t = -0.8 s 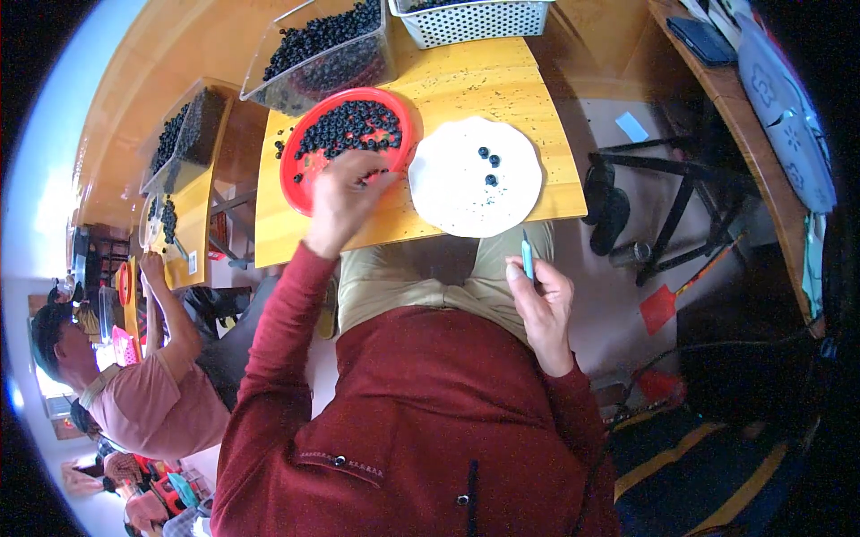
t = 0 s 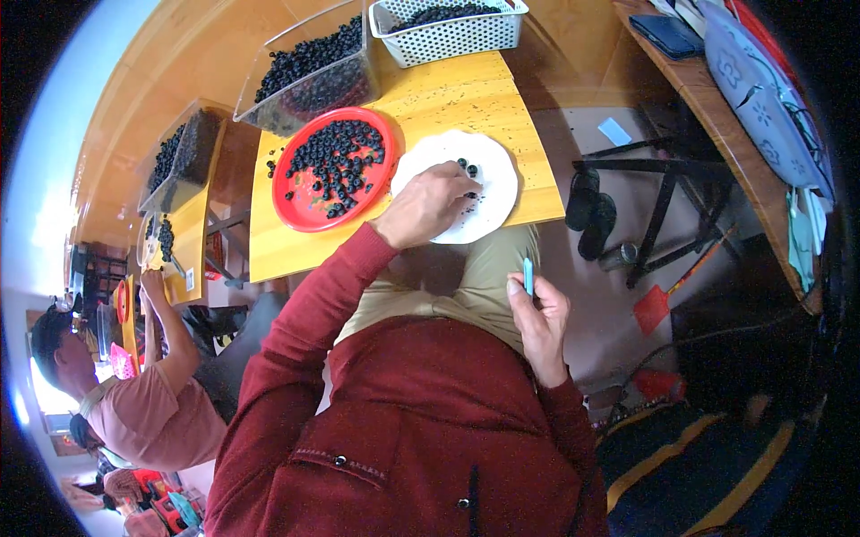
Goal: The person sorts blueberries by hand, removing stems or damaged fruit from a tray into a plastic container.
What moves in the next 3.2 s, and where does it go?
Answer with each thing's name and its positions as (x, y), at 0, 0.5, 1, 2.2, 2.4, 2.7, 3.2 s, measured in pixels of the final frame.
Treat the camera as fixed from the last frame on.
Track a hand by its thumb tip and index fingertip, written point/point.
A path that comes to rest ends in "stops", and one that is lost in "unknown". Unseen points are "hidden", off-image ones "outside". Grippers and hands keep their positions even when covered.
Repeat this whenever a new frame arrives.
teal-handled tweezers: (528, 273) (520, 257) (485, 242) (427, 234) (428, 240) (433, 243) (437, 245)
blueberry: (472, 195) (443, 212) (435, 222) (408, 228) (407, 229) (415, 230) (420, 233)
left hand: (464, 203)/(475, 192) (446, 220)/(446, 210) (423, 223)/(427, 215) (396, 228)/(407, 225) (396, 230)/(406, 227) (402, 230)/(410, 228) (407, 233)/(413, 230)
right hand: (512, 285)/(508, 282) (503, 270)/(500, 266) (466, 253)/(466, 248) (427, 249)/(433, 233) (429, 251)/(434, 235) (435, 253)/(440, 237) (440, 255)/(444, 240)

